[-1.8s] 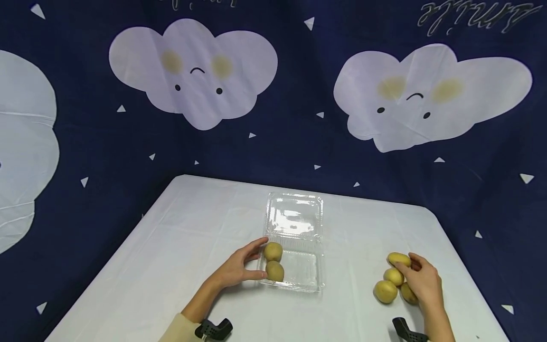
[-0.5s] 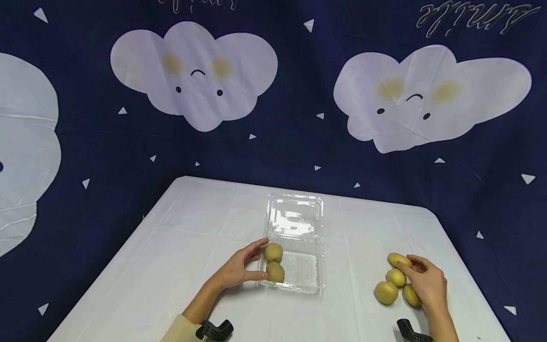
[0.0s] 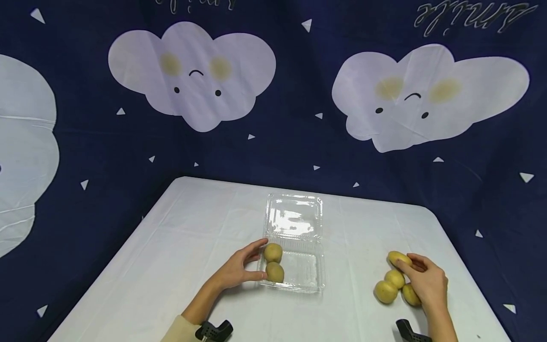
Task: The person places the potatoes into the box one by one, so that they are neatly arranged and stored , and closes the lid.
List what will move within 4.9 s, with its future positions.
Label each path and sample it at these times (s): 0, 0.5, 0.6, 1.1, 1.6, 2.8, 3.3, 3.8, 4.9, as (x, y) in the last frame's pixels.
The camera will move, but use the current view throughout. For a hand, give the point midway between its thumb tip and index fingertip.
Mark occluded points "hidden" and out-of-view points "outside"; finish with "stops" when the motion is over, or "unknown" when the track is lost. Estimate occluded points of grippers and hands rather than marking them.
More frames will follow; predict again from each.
oblong yellow potato: (399, 259) (396, 253) (395, 252) (382, 249) (368, 248) (335, 246) (322, 247) (315, 247) (294, 252)
right hand: (404, 258) (401, 251) (400, 250) (387, 248) (373, 247) (338, 245) (326, 247) (318, 248) (295, 253)

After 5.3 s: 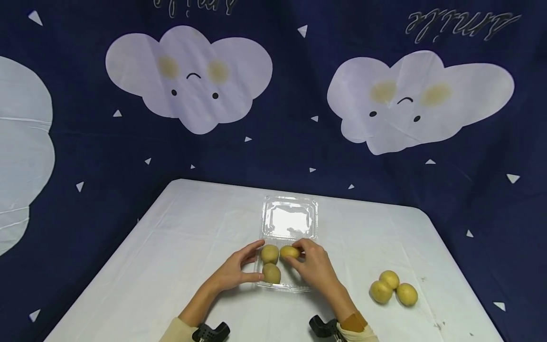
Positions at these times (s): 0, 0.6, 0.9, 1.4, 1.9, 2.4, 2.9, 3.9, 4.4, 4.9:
right hand: (290, 254) (287, 256) (287, 258) (286, 259) (284, 256) (289, 253) (307, 245) (351, 258) (368, 265) (380, 267)

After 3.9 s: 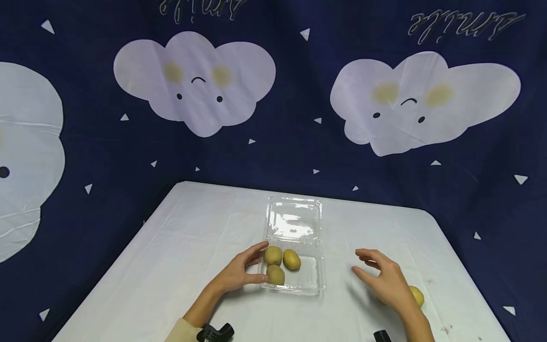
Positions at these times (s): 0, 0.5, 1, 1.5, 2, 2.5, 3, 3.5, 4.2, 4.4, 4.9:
round yellow potato: (394, 282) (394, 282) (394, 282) (393, 280) (394, 281) (394, 281) (394, 281) (394, 280) (392, 276) (390, 273) (381, 269)
right hand: (355, 260) (372, 267) (385, 269) (394, 274) (395, 277) (396, 278) (395, 278) (396, 277) (394, 270) (391, 268) (382, 264)

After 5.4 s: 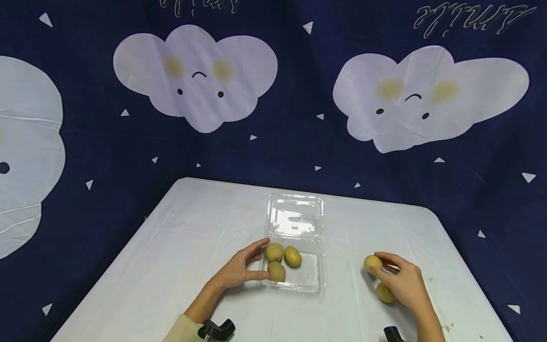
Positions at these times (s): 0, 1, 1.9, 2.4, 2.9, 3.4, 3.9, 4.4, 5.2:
round yellow potato: (373, 264) (353, 258) (336, 256) (326, 255) (310, 260) (298, 271) (294, 275) stops
right hand: (373, 260) (352, 254) (335, 255) (325, 254) (310, 259) (295, 270) (289, 274) (287, 276) (300, 261)

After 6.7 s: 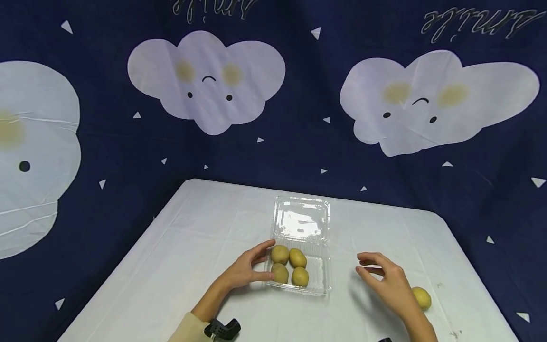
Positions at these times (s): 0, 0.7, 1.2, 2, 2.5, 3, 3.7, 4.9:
right hand: (358, 263) (375, 267) (385, 272) (410, 278) (416, 283) (415, 288) (413, 293) (414, 295)

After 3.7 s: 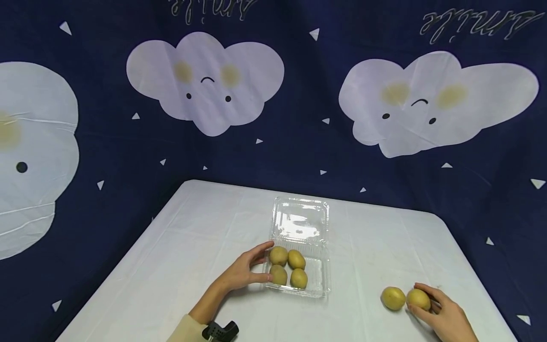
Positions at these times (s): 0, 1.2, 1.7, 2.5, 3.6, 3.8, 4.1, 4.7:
round yellow potato: (418, 300) (418, 300) (419, 300) (423, 297) (417, 289) (415, 286) (412, 283) (407, 279)
right hand: (412, 295) (414, 297) (414, 295) (419, 294) (412, 285) (410, 282) (408, 278) (403, 275)

